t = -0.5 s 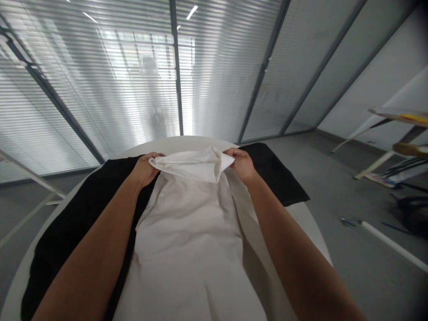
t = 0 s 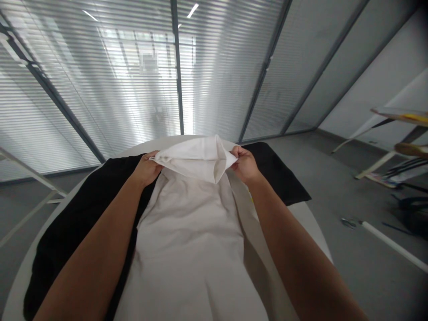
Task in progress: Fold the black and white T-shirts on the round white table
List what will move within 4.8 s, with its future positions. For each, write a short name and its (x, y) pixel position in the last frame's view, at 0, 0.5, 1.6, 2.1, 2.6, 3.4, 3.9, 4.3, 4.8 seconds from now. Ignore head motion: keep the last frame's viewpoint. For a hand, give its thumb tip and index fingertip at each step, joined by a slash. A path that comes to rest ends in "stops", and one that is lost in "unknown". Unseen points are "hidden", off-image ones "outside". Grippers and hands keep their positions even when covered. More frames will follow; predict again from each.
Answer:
left hand: (168, 162)/(166, 157) (162, 168)/(165, 163) (173, 163)/(172, 155) (172, 165)/(171, 156) (171, 167)/(170, 157) (180, 172)/(177, 163) (170, 166)/(171, 158) (169, 166)/(167, 158) (169, 162)/(166, 150)
right hand: (233, 162)/(238, 159) (218, 168)/(223, 162) (222, 174)/(217, 160) (220, 168)/(217, 157) (221, 168)/(219, 160) (210, 169)/(216, 161) (216, 164)/(218, 153) (212, 164)/(212, 163) (217, 155)/(215, 148)

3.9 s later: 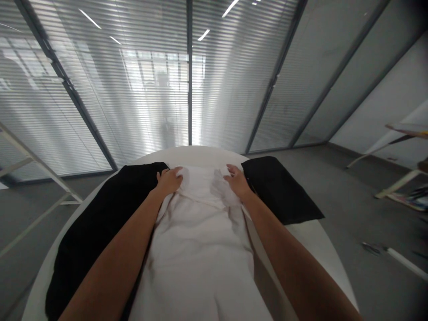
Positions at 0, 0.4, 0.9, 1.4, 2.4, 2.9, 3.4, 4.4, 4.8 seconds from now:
white T-shirt: (202, 244) (201, 244) (203, 243) (202, 240) (202, 240) (203, 234) (203, 237) (204, 245) (205, 247)
left hand: (181, 175)/(181, 168) (180, 175)/(178, 168) (181, 172)/(177, 160) unknown
right hand: (225, 176)/(227, 165) (221, 175)/(222, 175) (228, 168)/(226, 160) (228, 166)/(224, 158) (234, 167)/(234, 161) (236, 162)/(236, 154) (238, 167)/(237, 160) (237, 179)/(236, 184) (234, 183)/(233, 190)

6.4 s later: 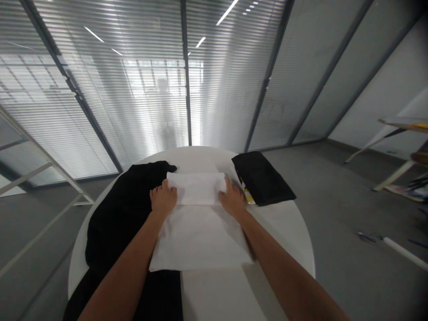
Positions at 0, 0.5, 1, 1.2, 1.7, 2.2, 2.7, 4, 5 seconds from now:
white T-shirt: (199, 223) (200, 224) (200, 228) (200, 224) (200, 221) (200, 199) (198, 210) (205, 221) (198, 215)
left hand: (172, 188)/(167, 181) (174, 181)/(171, 174) (178, 182)/(178, 181) (178, 180)/(178, 176) (175, 179)/(173, 175) (170, 180)/(166, 175) (161, 185)/(165, 186) (195, 190)/(191, 189) (162, 187)/(160, 182)
right hand: (223, 192)/(226, 178) (222, 188)/(225, 172) (224, 182)/(224, 178) (225, 184)/(225, 176) (229, 182)/(232, 171) (232, 180)/(235, 174) (246, 181)/(241, 186) (212, 194)/(213, 188) (211, 194)/(213, 192)

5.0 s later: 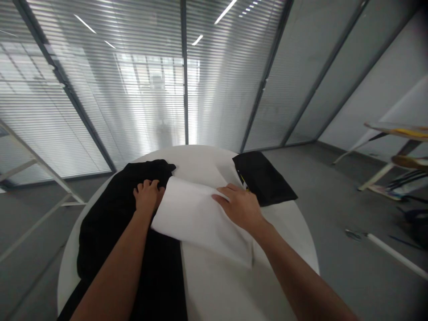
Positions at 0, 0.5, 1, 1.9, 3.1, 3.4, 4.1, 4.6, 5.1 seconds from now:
white T-shirt: (203, 217) (255, 163) (263, 176) (268, 177) stops
black T-shirt with pink lettering: (120, 227) (120, 227) (120, 227) (121, 226) (141, 231) (144, 231) stops
left hand: (162, 187)/(159, 181) (161, 187)/(158, 182) (161, 187)/(158, 182) (171, 188)/(159, 181) (202, 179)/(203, 187) (203, 191)/(199, 190) (198, 179)/(197, 184) (197, 183)/(194, 188) (207, 188)/(204, 195)
right hand: (216, 195)/(217, 193) (279, 144)/(278, 146) (277, 174)/(286, 172) (206, 199)/(206, 189) (213, 189)/(214, 177) (212, 193)/(212, 179) (211, 204)/(199, 191) (214, 193)/(209, 189) (204, 201)/(207, 186)

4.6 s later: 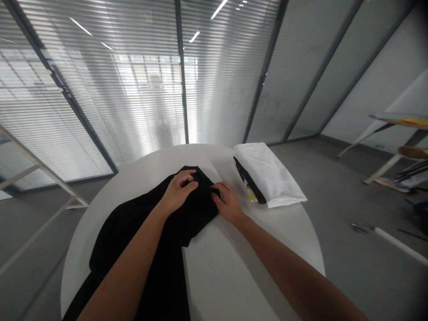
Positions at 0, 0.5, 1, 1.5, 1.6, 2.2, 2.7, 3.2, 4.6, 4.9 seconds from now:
black T-shirt with pink lettering: (147, 232) (147, 232) (159, 234) (161, 235) (161, 234) (159, 233) (160, 234) (161, 234) (178, 237) (180, 238)
left hand: (196, 183)/(193, 188) (206, 187)/(203, 195) (178, 187)/(176, 175) (184, 186)/(187, 183) (188, 187)/(191, 184) (170, 192)/(163, 197) (155, 191)/(155, 188) (164, 187)/(163, 188) (119, 182)/(114, 179) (149, 189)/(144, 181)
right hand: (214, 193)/(209, 189) (204, 201)/(207, 186) (215, 190)/(212, 183) (218, 189)/(221, 179) (218, 189)/(221, 179) (219, 189)/(222, 178) (215, 195)/(216, 175) (218, 194)/(220, 175) (240, 166)/(237, 162) (219, 183)/(221, 171)

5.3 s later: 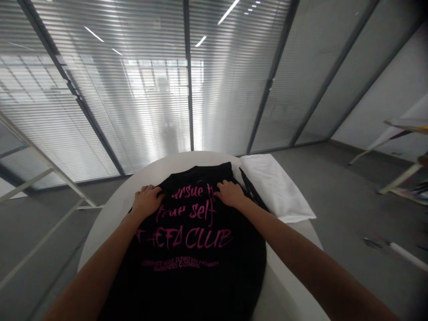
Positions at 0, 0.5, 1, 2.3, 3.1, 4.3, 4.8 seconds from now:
black T-shirt with pink lettering: (187, 250) (183, 240) (184, 241) (188, 244) stops
left hand: (163, 194)/(161, 192) (127, 165)/(128, 166) unknown
right hand: (215, 192)/(219, 188) (249, 149)/(248, 152) (263, 167)/(269, 159) (204, 215)/(206, 207) (193, 208)/(192, 202) unknown

